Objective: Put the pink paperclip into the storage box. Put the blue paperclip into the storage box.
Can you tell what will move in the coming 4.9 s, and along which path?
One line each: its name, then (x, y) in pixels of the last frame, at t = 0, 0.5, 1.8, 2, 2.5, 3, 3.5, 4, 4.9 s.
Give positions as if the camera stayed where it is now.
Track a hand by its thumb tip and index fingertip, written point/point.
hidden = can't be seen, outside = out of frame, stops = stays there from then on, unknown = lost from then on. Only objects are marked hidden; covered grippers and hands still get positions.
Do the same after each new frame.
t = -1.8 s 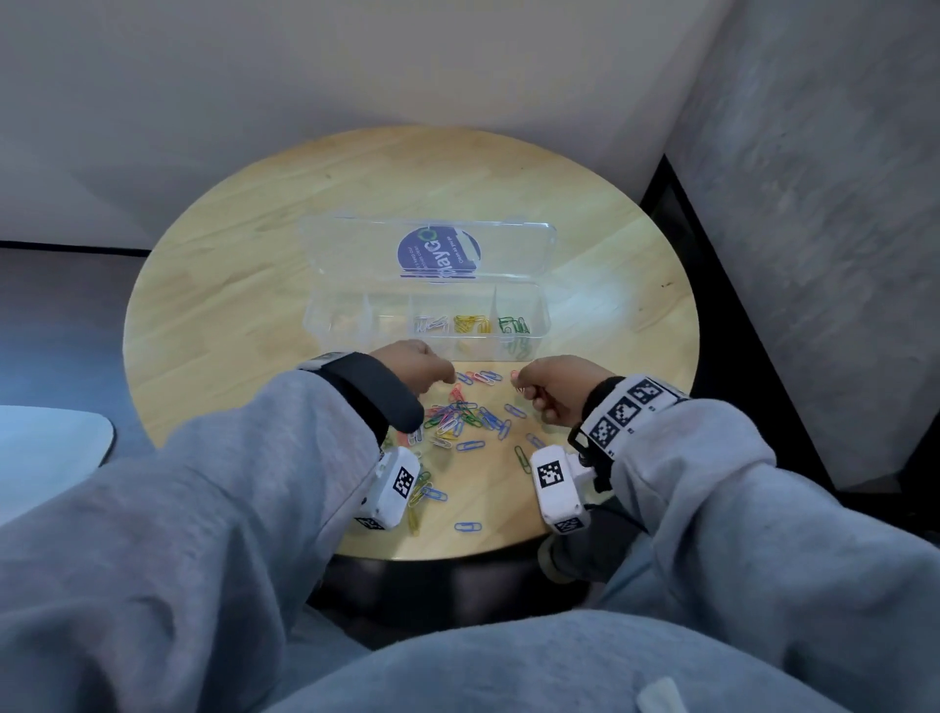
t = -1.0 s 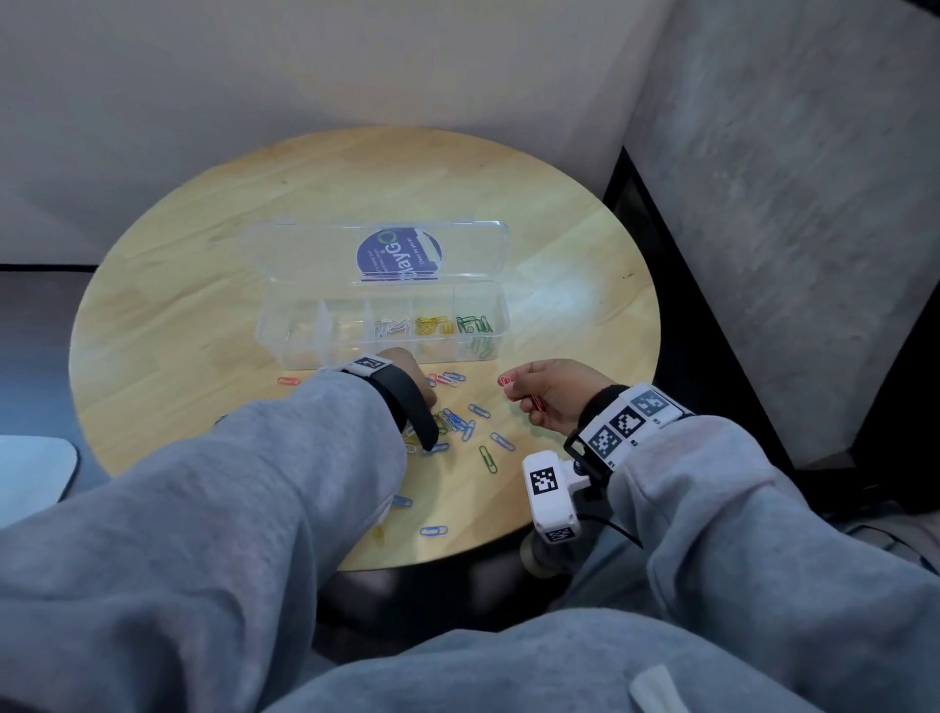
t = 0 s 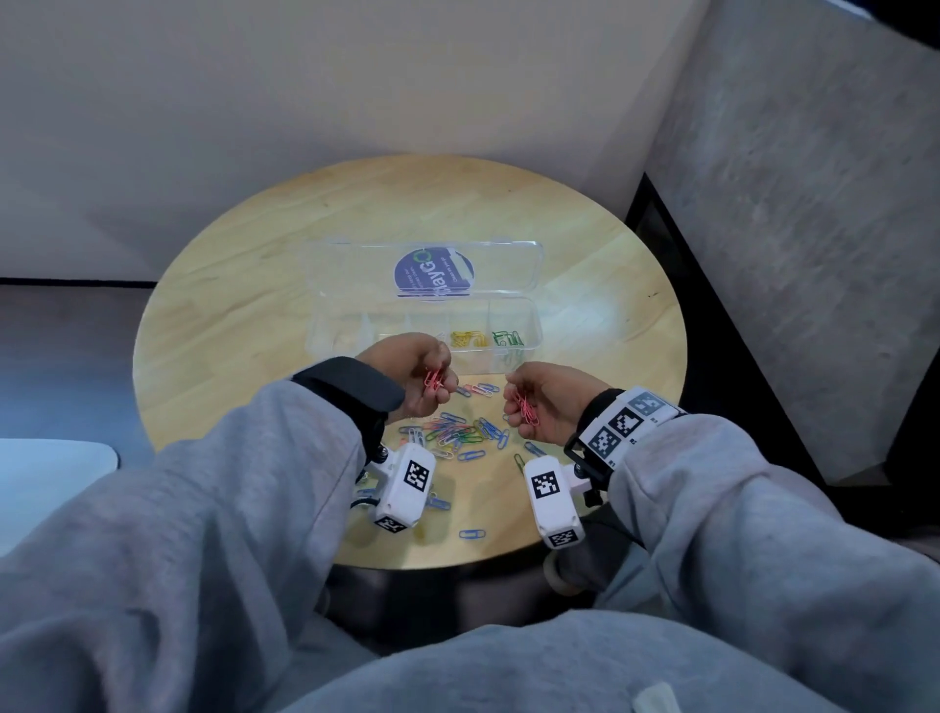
bunch of pink paperclips: (433, 379) (367, 351) hidden hidden hidden hidden hidden hidden hidden
bunch of pink paperclips: (526, 409) (464, 360) hidden hidden hidden hidden hidden hidden hidden
bunch of blue paperclips: hidden hidden hidden hidden hidden hidden (529, 410) (530, 419) (531, 434)
left hand: (430, 369)/(435, 364) (378, 316)/(395, 330) (462, 438)/(477, 412) (480, 436)/(496, 413) (483, 437)/(477, 430) (464, 413)/(463, 410) (463, 392)/(477, 383) (484, 430)/(476, 415) (476, 443)/(473, 441)
right hand: (506, 383)/(513, 396) (467, 347)/(447, 352) (546, 418)/(550, 412) (546, 437)/(540, 419) (504, 444)/(511, 414) (504, 438)/(510, 438) (534, 424)/(525, 416) (538, 444)/(547, 445) (540, 441)/(548, 442)

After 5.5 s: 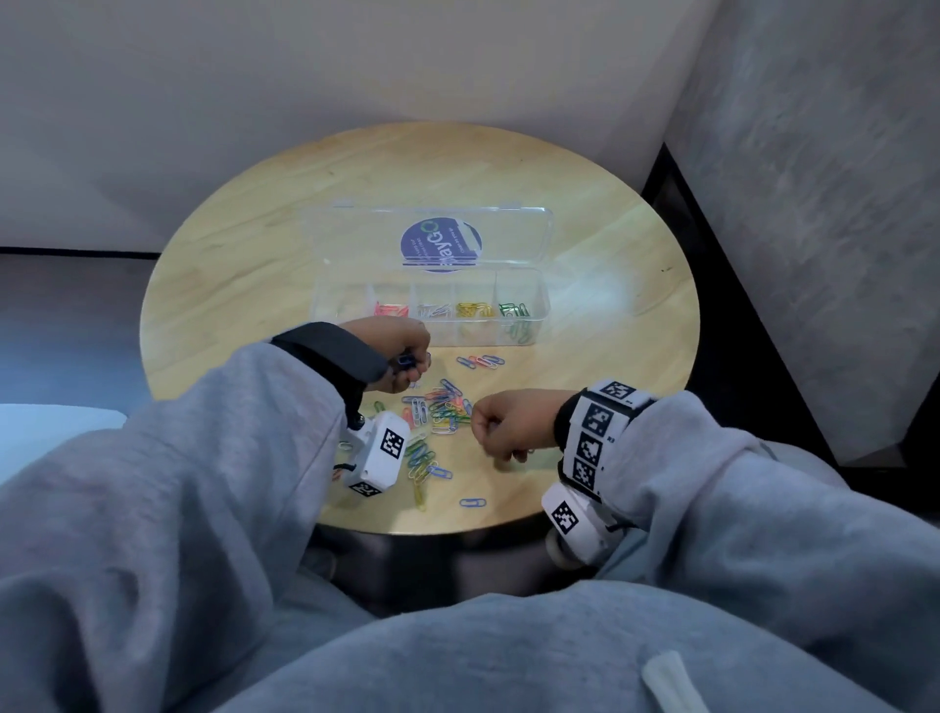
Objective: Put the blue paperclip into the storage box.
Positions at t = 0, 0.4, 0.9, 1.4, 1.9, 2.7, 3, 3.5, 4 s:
bunch of blue paperclips: (404, 362) (391, 366) (382, 368) hidden hidden hidden (407, 359) hidden hidden
bunch of blue paperclips: hidden hidden hidden hidden (561, 380) (541, 371) (529, 374) (517, 377) (507, 379)
left hand: (414, 358)/(415, 356) (404, 360)/(416, 360) (399, 364)/(413, 366) (446, 378)/(452, 381) (470, 407)/(474, 403) (453, 368)/(443, 365) (417, 348)/(427, 339) (434, 352)/(429, 355) (454, 388)/(458, 378)
right hand: (493, 443)/(487, 442) (464, 501)/(456, 461) (438, 471)/(444, 460) (496, 415)/(502, 425) (552, 370)/(558, 374) (528, 359)/(535, 359) (498, 356)/(512, 362) (506, 369)/(491, 363) (507, 377)/(518, 372)

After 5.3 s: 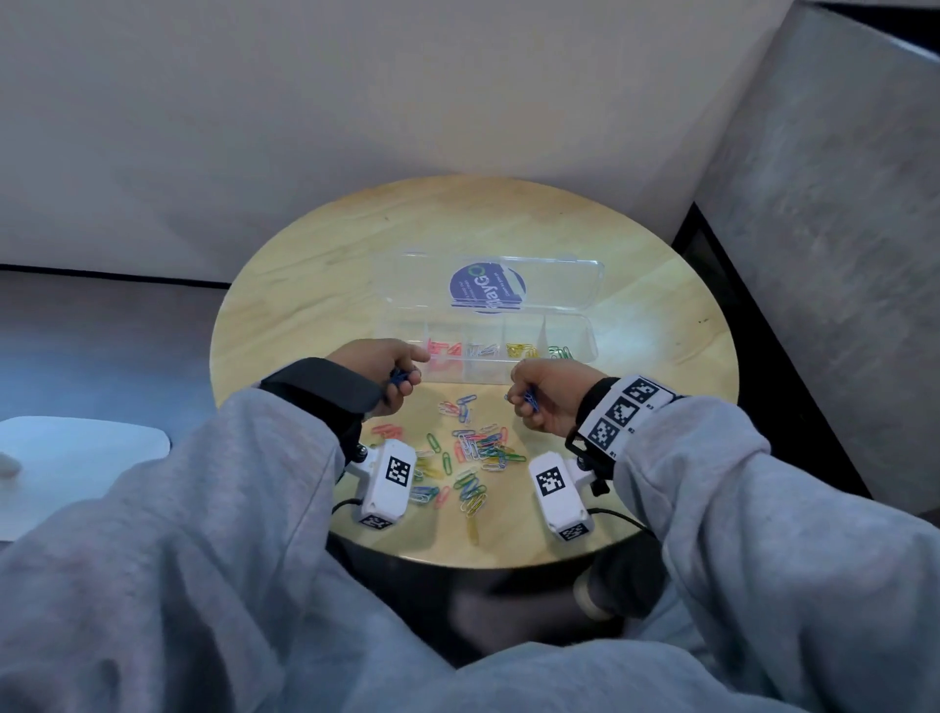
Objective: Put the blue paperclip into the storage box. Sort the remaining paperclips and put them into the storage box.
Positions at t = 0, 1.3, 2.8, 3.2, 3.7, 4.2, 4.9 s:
left hand: (403, 366)/(422, 364) (405, 284)/(419, 298) (432, 396)/(428, 384) (420, 419)/(421, 423) (428, 442)/(447, 434) (432, 445)/(434, 451) (431, 415)/(440, 418)
right hand: (520, 392)/(524, 383) (464, 328)/(453, 330) (536, 451)/(532, 447) (504, 426)/(496, 427) (484, 451)/(487, 433) (503, 430)/(499, 427) (498, 426)/(496, 428)

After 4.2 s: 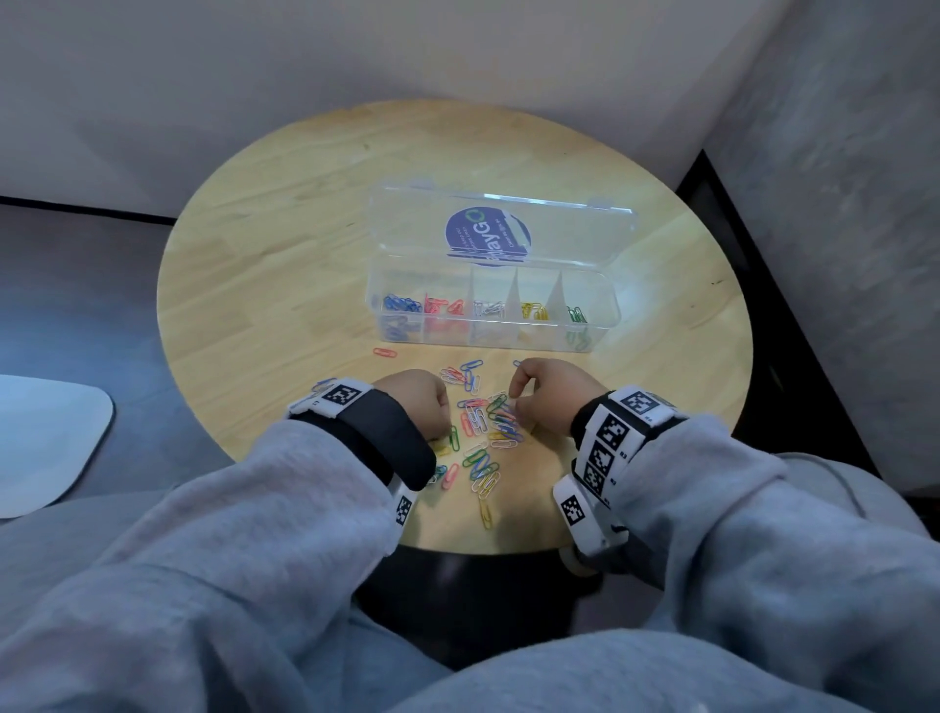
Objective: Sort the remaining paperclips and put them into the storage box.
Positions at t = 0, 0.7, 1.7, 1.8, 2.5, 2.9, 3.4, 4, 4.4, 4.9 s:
bunch of green paperclips: hidden hidden hidden (444, 394) hidden hidden hidden (418, 369) (382, 374) hidden
bunch of green paperclips: hidden (496, 397) hidden hidden hidden (539, 408) hidden hidden hidden (525, 433)
left hand: (437, 418)/(441, 425) (437, 385)/(450, 389) (459, 417)/(448, 418) (462, 393)/(442, 392) (398, 383)/(396, 375) (396, 425)/(401, 423) (414, 442)/(406, 439) (423, 372)/(412, 370) (406, 360)/(407, 358) (373, 379)/(379, 385)
right hand: (515, 401)/(512, 398) (510, 396)/(506, 399) (505, 413)/(502, 410) (499, 415)/(493, 412) (514, 403)/(519, 400) (517, 398)/(507, 405) (488, 474)/(476, 458) (491, 452)/(491, 449) (514, 418)/(520, 422) (517, 421)/(495, 422)

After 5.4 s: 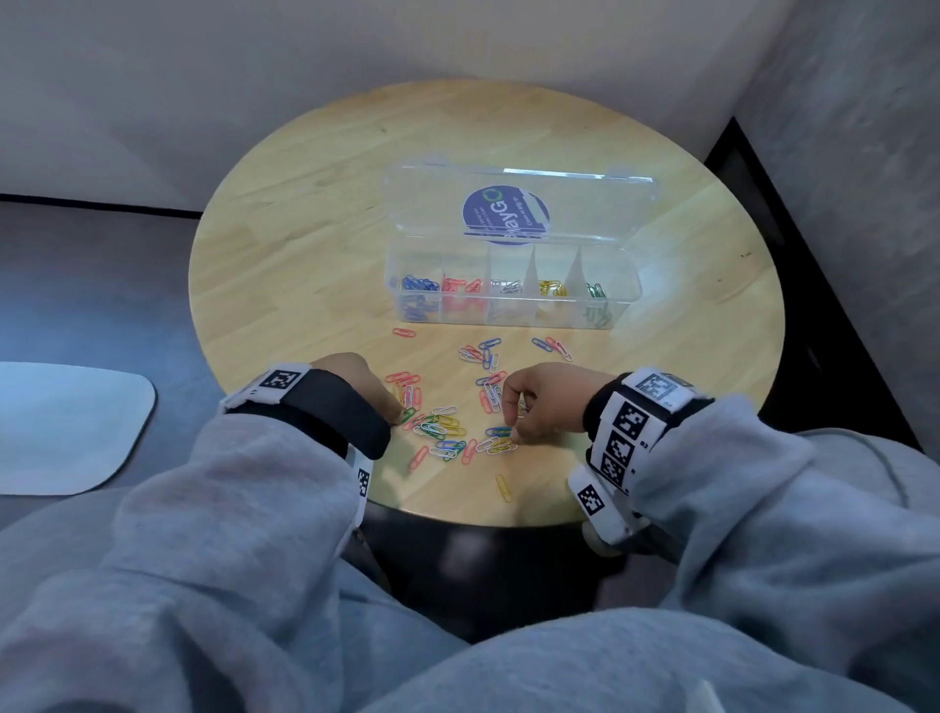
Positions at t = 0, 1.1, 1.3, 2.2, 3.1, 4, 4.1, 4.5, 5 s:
bunch of green paperclips: hidden (389, 364) (383, 348) hidden (362, 358) hidden hidden hidden hidden
left hand: (400, 432)/(367, 423) (423, 354)/(413, 353) (408, 331)/(411, 341) (410, 411)/(407, 409) (374, 348)/(380, 350) (411, 418)/(392, 405) (411, 417)/(392, 407) (413, 417)/(396, 407) (418, 375)/(405, 368)
right hand: (514, 438)/(513, 423) (520, 414)/(532, 413) (517, 409)/(530, 411) (459, 417)/(474, 410) (460, 414)/(455, 411) (490, 370)/(494, 372) (494, 377)/(495, 375) (507, 369)/(485, 372) (490, 393)/(491, 384)

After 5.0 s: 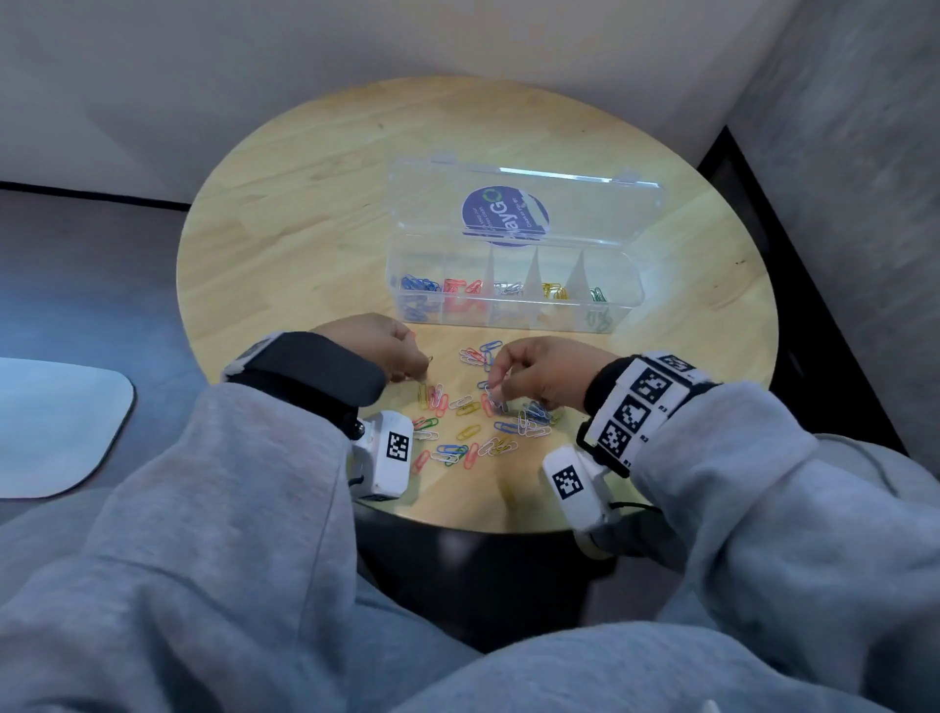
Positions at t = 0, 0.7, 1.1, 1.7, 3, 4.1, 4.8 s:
bunch of green paperclips: hidden (392, 357) (411, 338) hidden (371, 347) (466, 327) (591, 268)
bunch of green paperclips: hidden hidden hidden (512, 395) hidden (634, 355) (655, 268)
left hand: (420, 377)/(408, 370) (414, 346)/(422, 352) (418, 317)/(441, 320) (420, 377)/(397, 376) (388, 329)/(393, 333) (453, 294)/(494, 301) (602, 256)/(627, 249)
right hand: (495, 397)/(496, 388) (471, 447)/(464, 444) (501, 428)/(494, 428) (509, 383)/(499, 386) (455, 428)/(448, 432) (640, 346)/(620, 331) (654, 271)/(648, 253)

